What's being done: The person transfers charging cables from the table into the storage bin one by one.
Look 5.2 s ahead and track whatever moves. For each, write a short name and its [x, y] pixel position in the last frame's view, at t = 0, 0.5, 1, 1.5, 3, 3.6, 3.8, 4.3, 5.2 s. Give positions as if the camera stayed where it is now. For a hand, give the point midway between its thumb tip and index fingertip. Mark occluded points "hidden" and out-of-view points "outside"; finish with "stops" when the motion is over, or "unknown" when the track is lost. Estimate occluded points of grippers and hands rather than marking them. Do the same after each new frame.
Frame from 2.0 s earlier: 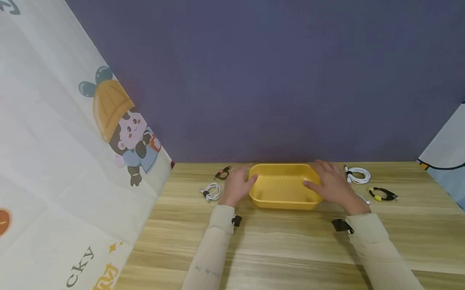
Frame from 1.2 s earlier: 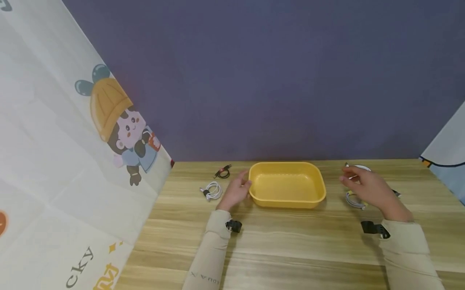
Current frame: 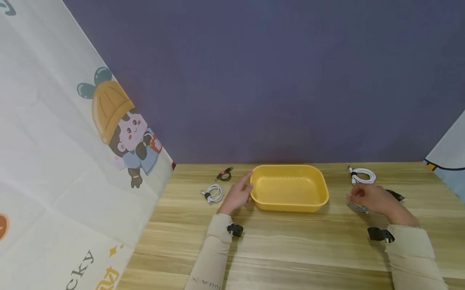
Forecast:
coiled gray charging cable: [359, 205] [359, 206] [359, 206] [354, 201] [346, 187] [342, 181] [341, 179] [338, 179] [330, 177]
right hand: [352, 199] [354, 204] [355, 206] [356, 206] [349, 191] [345, 186] [345, 186] [343, 185] [334, 184]

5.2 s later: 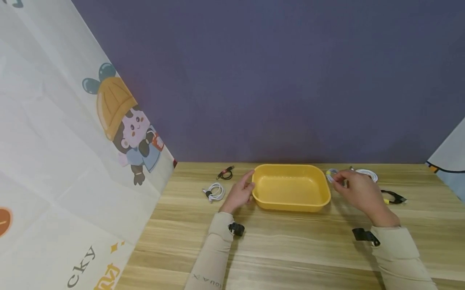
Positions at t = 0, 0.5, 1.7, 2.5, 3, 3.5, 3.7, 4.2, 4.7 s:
coiled gray charging cable: [333, 176] [328, 177] [315, 181] [312, 186] [313, 187] [312, 188] [312, 190] [310, 193] [309, 195]
right hand: [337, 184] [330, 185] [319, 190] [317, 195] [317, 195] [316, 197] [315, 197] stops

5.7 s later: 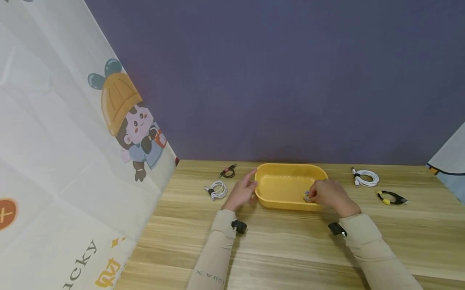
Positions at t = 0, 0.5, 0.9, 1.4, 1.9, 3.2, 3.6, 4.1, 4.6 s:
coiled white cable with black strap: [365, 178] [365, 178] [365, 178] [365, 178] [365, 178] [365, 177] [365, 177] [360, 177] [353, 179]
right hand: [314, 203] [311, 201] [309, 203] [309, 201] [311, 186] [357, 174] [359, 179] [359, 181] [356, 185]

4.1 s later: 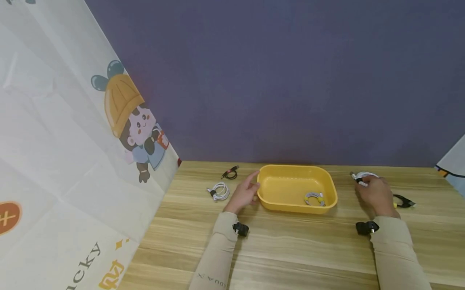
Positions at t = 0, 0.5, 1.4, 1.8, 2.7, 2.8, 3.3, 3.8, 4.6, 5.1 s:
coiled white cable with black strap: [365, 179] [358, 181] [356, 181] [356, 179] [353, 172] [352, 172] [349, 170] [347, 168] [339, 166] [336, 166]
right hand: [365, 183] [361, 188] [360, 188] [361, 185] [357, 178] [356, 177] [352, 175] [349, 173] [342, 173] [338, 173]

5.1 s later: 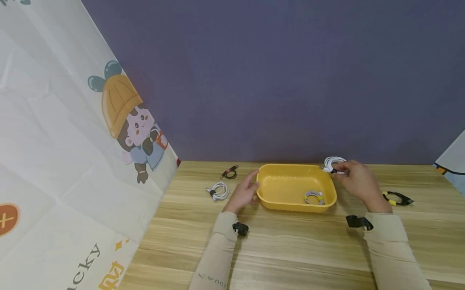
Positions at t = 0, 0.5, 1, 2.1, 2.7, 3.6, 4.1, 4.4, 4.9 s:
coiled white cable with black strap: [335, 164] [330, 165] [325, 166] [318, 169] [313, 171] [307, 173] [305, 175] [305, 176] [302, 178]
right hand: [337, 172] [333, 172] [329, 175] [322, 177] [318, 179] [312, 181] [310, 183] stops

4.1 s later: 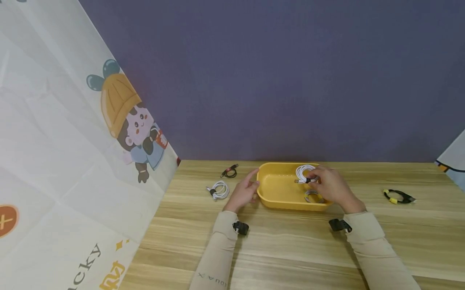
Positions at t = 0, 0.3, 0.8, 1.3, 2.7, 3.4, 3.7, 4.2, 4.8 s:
coiled white cable with black strap: [306, 174] [305, 175] [303, 177] [303, 178] [303, 181] [302, 181] stops

